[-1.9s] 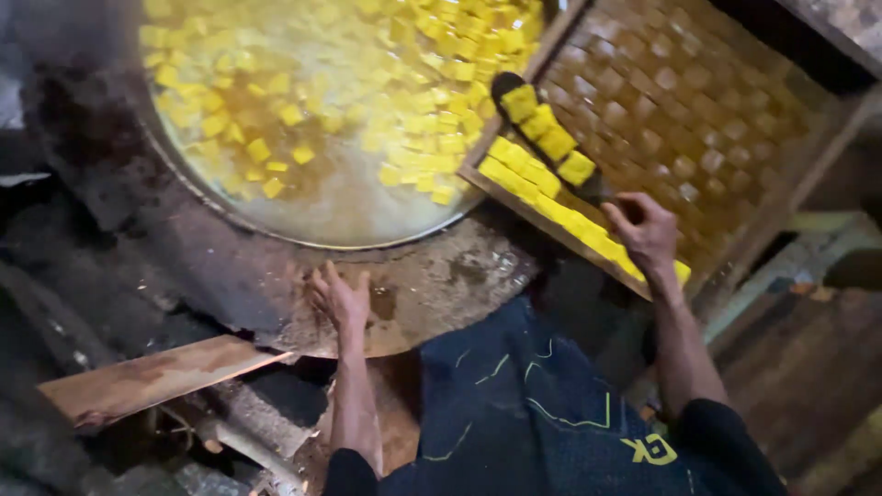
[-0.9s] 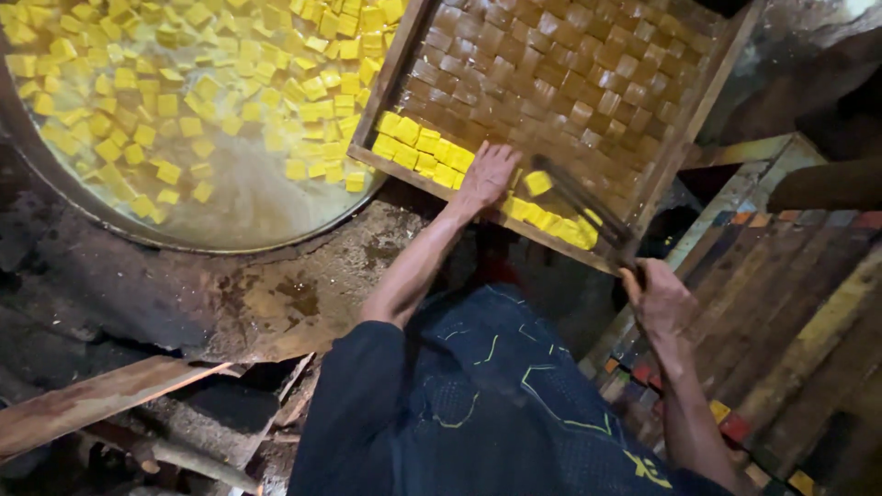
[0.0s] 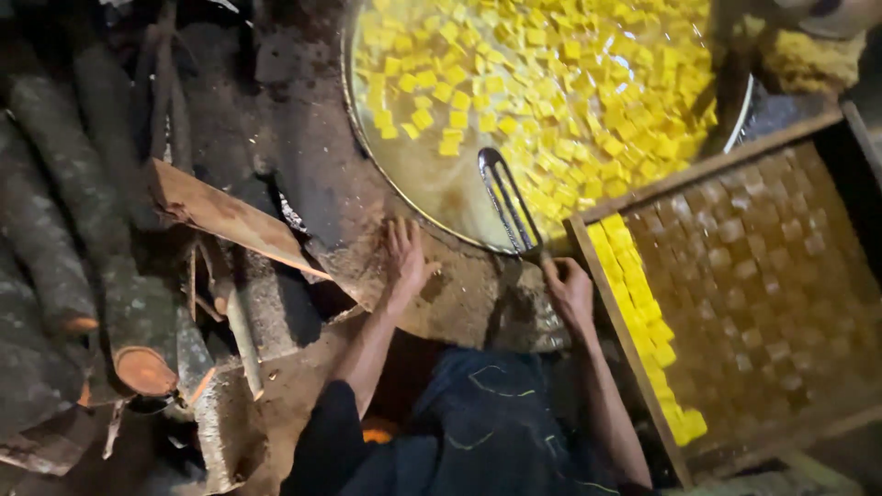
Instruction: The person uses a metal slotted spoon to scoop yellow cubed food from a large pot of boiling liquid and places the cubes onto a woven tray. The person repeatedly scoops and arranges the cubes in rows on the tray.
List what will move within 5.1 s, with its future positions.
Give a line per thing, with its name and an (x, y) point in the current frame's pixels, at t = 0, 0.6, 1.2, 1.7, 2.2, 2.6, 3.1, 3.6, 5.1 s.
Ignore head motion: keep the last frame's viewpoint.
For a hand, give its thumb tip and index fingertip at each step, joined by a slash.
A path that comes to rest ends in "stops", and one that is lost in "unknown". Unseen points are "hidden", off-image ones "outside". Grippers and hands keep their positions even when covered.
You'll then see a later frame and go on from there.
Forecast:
metal slotted spoon: (514, 214) (454, 121) (667, 273) (751, 401) (786, 441) (774, 464) (770, 456) (531, 203) (445, 123)
scoop of yellow cubes: hidden (452, 103) (645, 243) (689, 366) (687, 362) (705, 366) (715, 391) hidden hidden
left hand: (440, 265)/(413, 221) (433, 255)/(405, 212) (462, 245)/(445, 215) (637, 331)/(649, 308) (662, 346)/(667, 339) (700, 368)/(712, 352) (693, 376)/(722, 367) (446, 261)/(405, 225) (444, 256)/(407, 220)
right hand: (546, 263)/(552, 267) (462, 168)/(465, 173) (697, 337)/(705, 336) (767, 471)/(785, 476) outside outside outside (568, 262)/(578, 259) (460, 153)/(464, 165)

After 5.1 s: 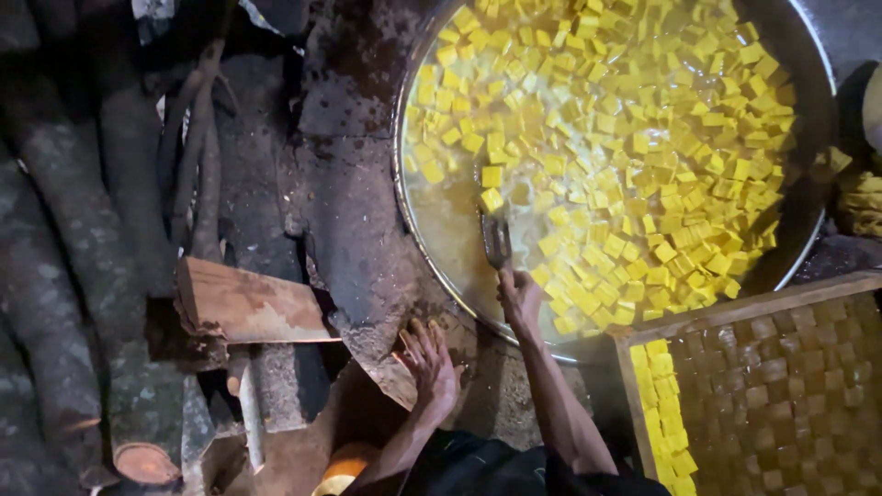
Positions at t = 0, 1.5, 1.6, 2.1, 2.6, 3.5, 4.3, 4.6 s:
metal slotted spoon: (493, 227) (514, 210) (512, 213) (483, 229) (577, 253) (717, 436) (723, 446) (702, 425)
scoop of yellow cubes: (492, 189) (504, 166) (506, 191) (467, 203) (573, 225) (660, 377) (661, 361) hidden
left hand: (461, 368)/(431, 324) (464, 368)/(433, 322) (464, 369)/(431, 323) (464, 369)/(433, 322) (459, 365)/(430, 319) (646, 346)/(677, 336) (660, 403)/(680, 373) (582, 378)/(592, 353)
right hand: (503, 267)/(502, 275) (522, 258)/(526, 258) (527, 274)/(532, 276) (503, 255)/(508, 261) (604, 326)/(599, 321) outside outside (697, 487)/(712, 477)

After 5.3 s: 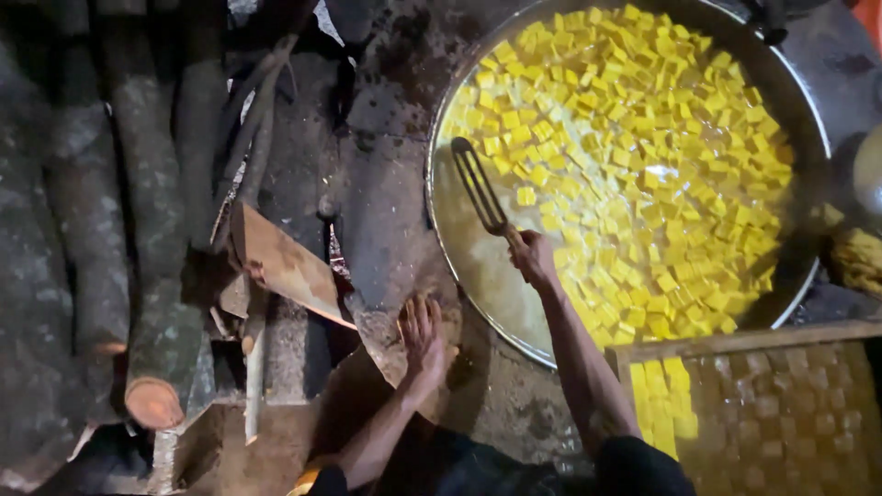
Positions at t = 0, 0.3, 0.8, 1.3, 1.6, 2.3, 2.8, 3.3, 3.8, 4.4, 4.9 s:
metal slotted spoon: (485, 197) (465, 189) (478, 182) (479, 170) (521, 171) outside outside outside outside outside (617, 370)
wood-framed woven tray: (765, 427) (765, 427) (765, 427) (765, 427) (765, 427) (765, 427) (765, 427) (765, 427) (752, 472) outside (722, 462)
scoop of yellow cubes: hidden hidden hidden (458, 127) (498, 109) (690, 450) (650, 439) (656, 440) (661, 432) hidden hidden
left hand: (458, 351)/(434, 301) (459, 345)/(432, 295) (457, 349)/(433, 300) (453, 350)/(429, 302) (456, 343)/(434, 296) (579, 375)/(587, 345) (643, 412)/(662, 411) (652, 440)/(670, 432) (630, 342)/(623, 327) (635, 343)/(624, 325) (538, 299)/(534, 281)
right hand: (511, 229)/(511, 246) (490, 213)/(487, 234) (486, 212)/(489, 220) (491, 208)/(494, 214) (537, 235)/(536, 232) outside outside outside outside outside (611, 450)/(607, 446)

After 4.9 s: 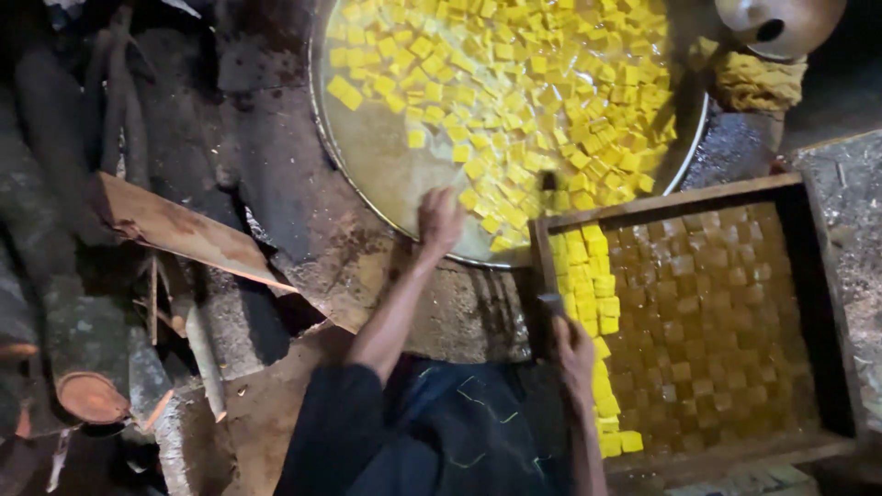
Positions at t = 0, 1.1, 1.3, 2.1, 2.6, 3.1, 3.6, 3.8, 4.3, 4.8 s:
metal slotted spoon: (549, 248) (444, 166) (437, 150) (435, 184) (438, 88) (621, 362) (632, 391) (627, 398) (622, 425) (638, 381)
scoop of yellow cubes: hidden (432, 133) (428, 124) (424, 167) (428, 62) (616, 337) (591, 348) (585, 342) (579, 345) hidden
left hand: (461, 203)/(453, 187) (394, 241)/(371, 201) (392, 242)/(371, 203) (392, 242)/(372, 202) (388, 234)/(372, 197) (479, 253)/(483, 229) (572, 319)/(596, 304) (574, 316)/(598, 312) (593, 341)/(607, 338) (496, 259)/(512, 237)
right hand: (556, 321)/(555, 319) (461, 195)/(463, 214) (451, 180)/(454, 193) (451, 214)/(457, 226) (466, 154)/(466, 157) (628, 432)/(637, 433) (628, 457)/(643, 458) (623, 468)/(639, 468) outside (637, 446)/(651, 446)

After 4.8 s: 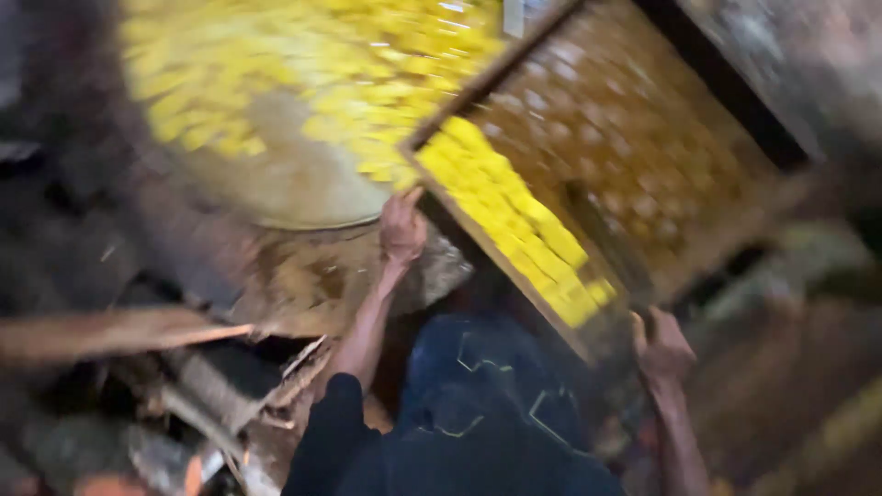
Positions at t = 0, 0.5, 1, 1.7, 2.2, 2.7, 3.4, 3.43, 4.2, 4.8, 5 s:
metal slotted spoon: (611, 248) (325, 168) (301, 153) (647, 281) (665, 306) (731, 274) (738, 284) (738, 284) (374, 184) (312, 129) (283, 117)
wood-framed woven tray: (606, 158) (606, 158) (606, 158) (606, 158) (606, 158) (606, 158) (607, 159) (610, 158) (621, 125) stops
yellow cube: hidden hidden (264, 134) (615, 246) (594, 262) hidden hidden hidden hidden hidden hidden
scoop of yellow cubes: hidden hidden hidden hidden hidden hidden hidden hidden hidden (299, 124) (268, 113)
left hand: (418, 215)/(418, 188) (346, 267)/(300, 244) (352, 264)/(308, 241) (464, 229)/(453, 204) (580, 268)/(592, 248) (602, 285)/(612, 259) (450, 157)/(423, 147) (451, 155)/(424, 145) (332, 275)/(276, 264) (329, 275)/(271, 260) (327, 273)/(268, 257)
right hand: (637, 308)/(652, 301) (364, 188)/(380, 193) (342, 176)/(353, 182) (698, 346)/(716, 340) (701, 373)/(722, 369) (695, 327)/(713, 336) (656, 303)/(666, 291) (654, 303)/(663, 292) (419, 222)/(429, 223) (333, 145)/(353, 144) (308, 129)/(326, 124)

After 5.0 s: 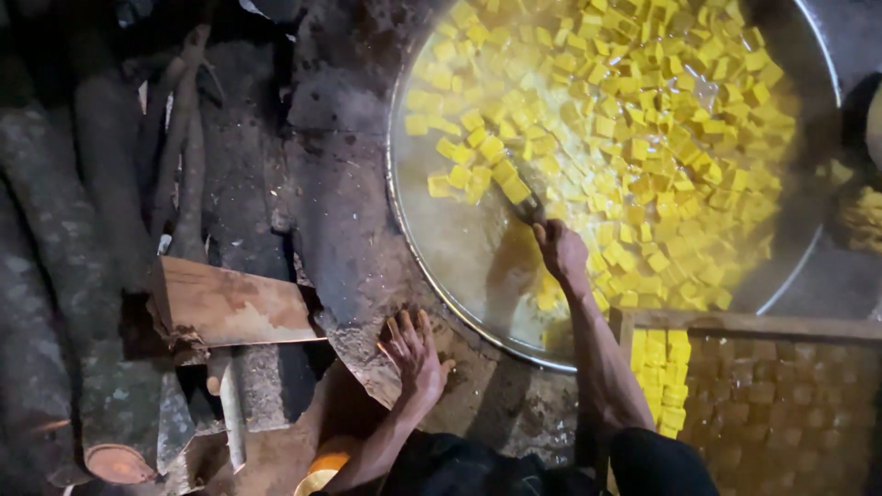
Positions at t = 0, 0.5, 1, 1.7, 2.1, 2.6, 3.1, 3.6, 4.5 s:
metal slotted spoon: (518, 193) (488, 186) (493, 216) (496, 190) (518, 232) (516, 246) (497, 235) (504, 231) (512, 170)
scoop of yellow cubes: (509, 179) (479, 168) (492, 206) (493, 168) (514, 220) (512, 226) (492, 222) (503, 209) (505, 138)
right hand: (535, 226)/(546, 229) (508, 224)/(513, 232) (508, 266)/(506, 271) (507, 227)/(508, 235) (529, 279)/(533, 287) (526, 288)/(536, 285) (510, 273)/(513, 284) (513, 266)/(509, 278) (521, 208)/(520, 215)

